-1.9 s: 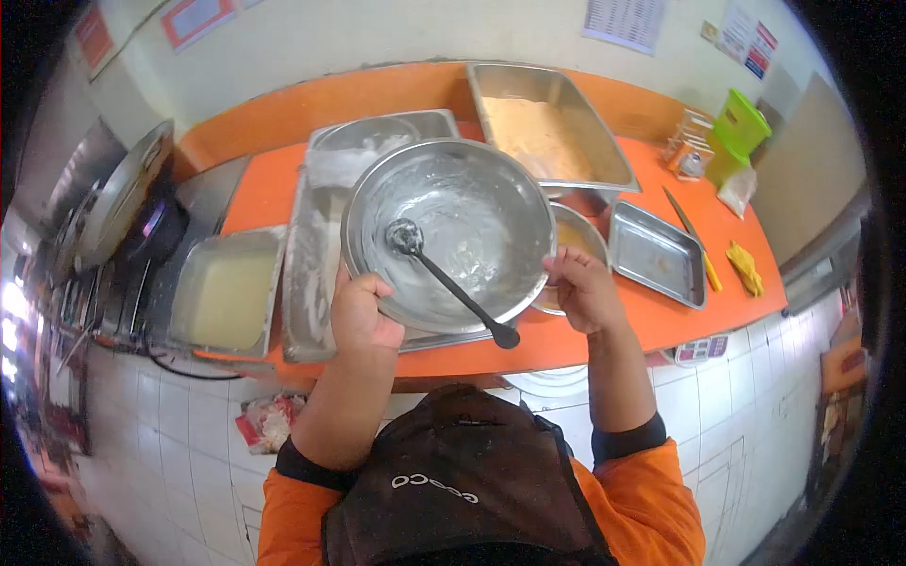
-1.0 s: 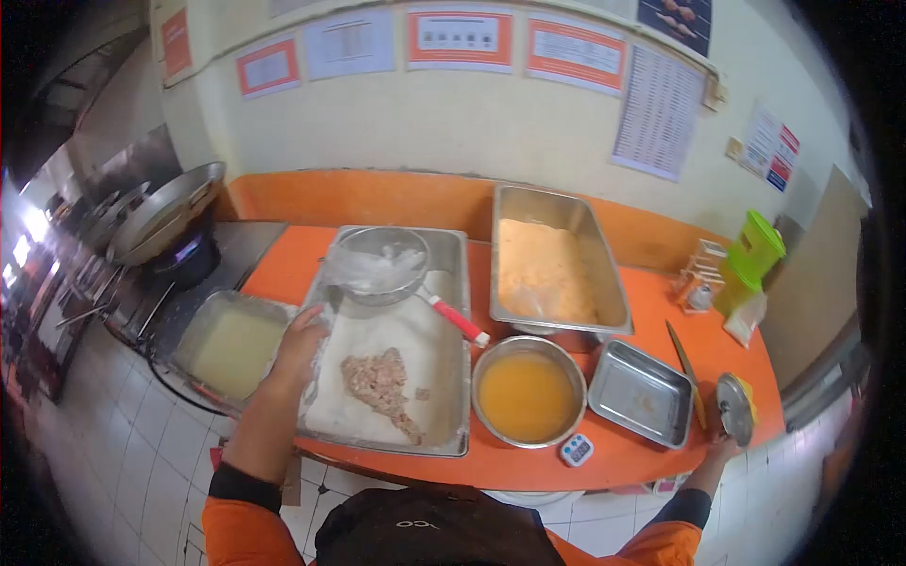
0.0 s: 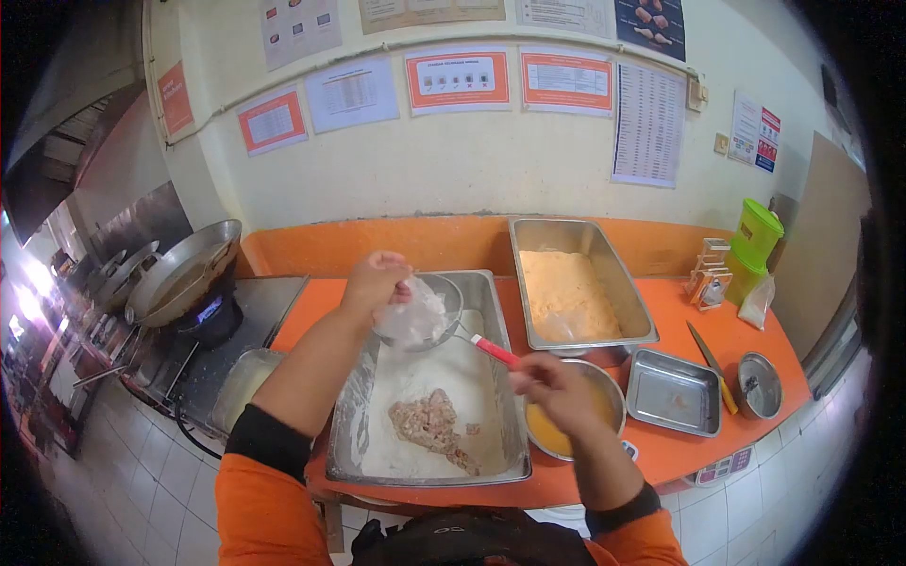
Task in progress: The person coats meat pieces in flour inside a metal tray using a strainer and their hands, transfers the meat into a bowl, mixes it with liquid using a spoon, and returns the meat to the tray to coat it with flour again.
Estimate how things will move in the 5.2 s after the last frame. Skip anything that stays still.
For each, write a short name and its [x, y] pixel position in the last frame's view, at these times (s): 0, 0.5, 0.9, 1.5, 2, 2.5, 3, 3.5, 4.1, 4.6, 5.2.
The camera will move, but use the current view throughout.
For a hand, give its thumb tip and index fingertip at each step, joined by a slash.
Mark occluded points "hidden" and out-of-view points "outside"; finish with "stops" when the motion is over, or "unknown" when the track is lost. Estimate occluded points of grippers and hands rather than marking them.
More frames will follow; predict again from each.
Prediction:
left hand: [407, 268]/[403, 262] [387, 421]/[381, 410] [384, 401]/[398, 401] [374, 366]/[418, 377] [376, 351]/[388, 351] [350, 357]/[378, 348] [356, 367]/[379, 360] [375, 361]/[393, 358] [390, 353]/[390, 358] [396, 357]/[384, 346] [417, 373]/[414, 364]
right hand: [515, 377]/[515, 375] [408, 404]/[413, 401] [384, 420]/[389, 416] [381, 436]/[381, 427] [385, 433]/[388, 426] [389, 407]/[393, 403] [410, 333]/[408, 334] [412, 322]/[421, 311] [391, 340]/[384, 342] [388, 329]/[376, 332] [427, 294]/[394, 295]

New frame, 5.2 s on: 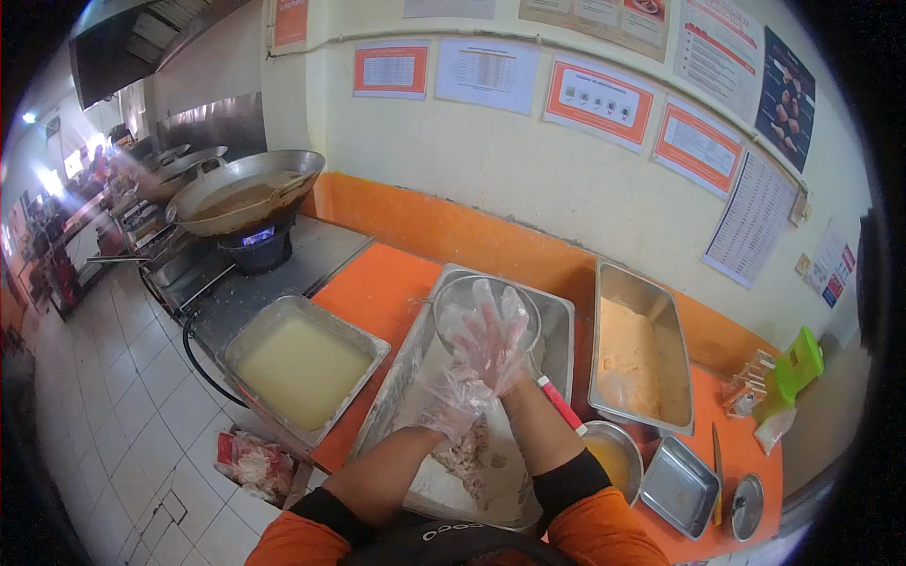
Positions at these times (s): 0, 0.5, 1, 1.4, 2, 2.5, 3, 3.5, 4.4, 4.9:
pile of raw meat pieces: [463, 451] [463, 451] [463, 451] [456, 450] [459, 448] [460, 431] [449, 452] [455, 447] [465, 433] [466, 442]
left hand: [482, 397]/[481, 386] [424, 354]/[412, 365] [438, 358]/[430, 362] [439, 355]/[437, 361] [435, 449]/[440, 435] [444, 448]/[436, 427] [461, 433]/[450, 421] [448, 431]/[443, 418] [461, 437]/[444, 415] [437, 391]/[428, 384]
right hand: [524, 318]/[483, 303] [478, 374]/[469, 365] [458, 404]/[461, 378] [448, 442]/[451, 434] [461, 456]/[469, 438] [477, 427]/[479, 410] [466, 428]/[467, 422] [465, 437]/[469, 426] [487, 432]/[487, 425] [483, 382]/[486, 380]

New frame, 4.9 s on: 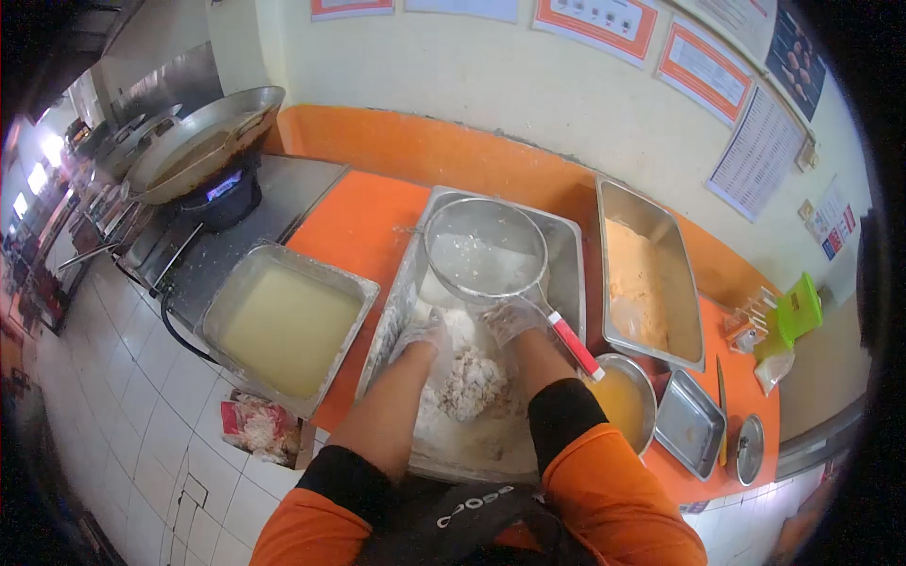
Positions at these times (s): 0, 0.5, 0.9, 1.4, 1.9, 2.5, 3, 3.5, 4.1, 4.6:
pile of raw meat pieces: [473, 385] [462, 395] [467, 374] [468, 390] [450, 403] [449, 366] [469, 370] [459, 357] [464, 381] [467, 395]
left hand: [436, 332]/[426, 323] [439, 340]/[434, 336] [465, 391]/[457, 376] [463, 377]/[450, 363] [455, 355]/[436, 350] [443, 396]/[432, 379] [453, 363]/[439, 352] [456, 375]/[445, 351] [461, 362]/[451, 356] [458, 359]/[439, 350]
right hand: [485, 316]/[488, 313] [453, 367]/[441, 355] [483, 393]/[483, 384] [472, 418]/[479, 408] [449, 418]/[445, 408] [461, 391]/[469, 381] [501, 379]/[499, 371] [463, 359]/[465, 349] [469, 387]/[473, 381] [460, 438]/[454, 428]

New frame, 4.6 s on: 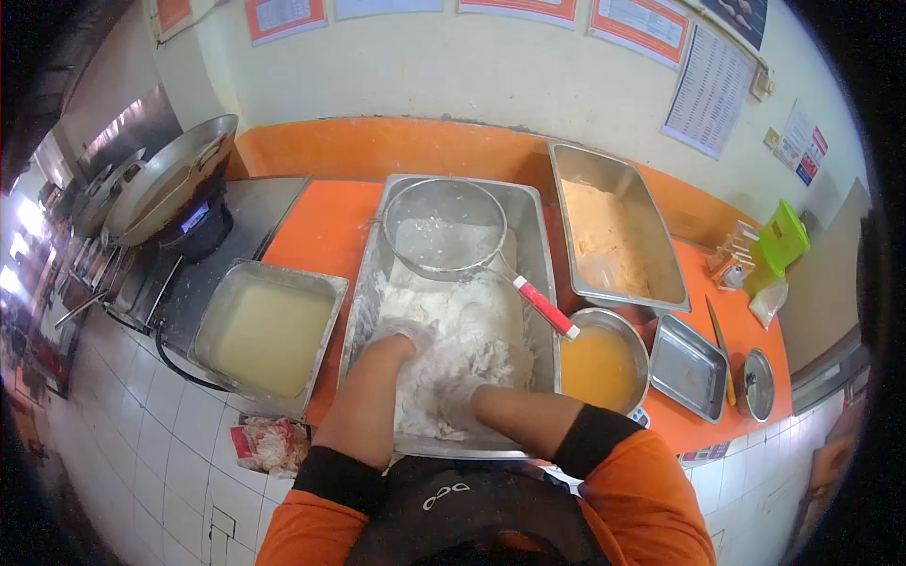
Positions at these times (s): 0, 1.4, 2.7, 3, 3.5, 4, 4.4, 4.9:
pile of raw meat pieces: [450, 371] [454, 367] [452, 345] [450, 358] [441, 367] [446, 374] [451, 364] [450, 411]
left hand: [432, 335]/[414, 331] [439, 390]/[423, 366] [432, 342]/[409, 335] [412, 379]/[405, 364] [432, 373]/[420, 361] [431, 364]/[429, 354] [440, 394]/[435, 374] [422, 416]/[416, 408]
right hand: [453, 415]/[445, 406] [480, 378]/[477, 370] [493, 342]/[497, 341] [474, 345]/[471, 347] [461, 370]/[468, 366] [459, 358]/[462, 347] [461, 363]/[454, 364] [444, 405]/[445, 410]

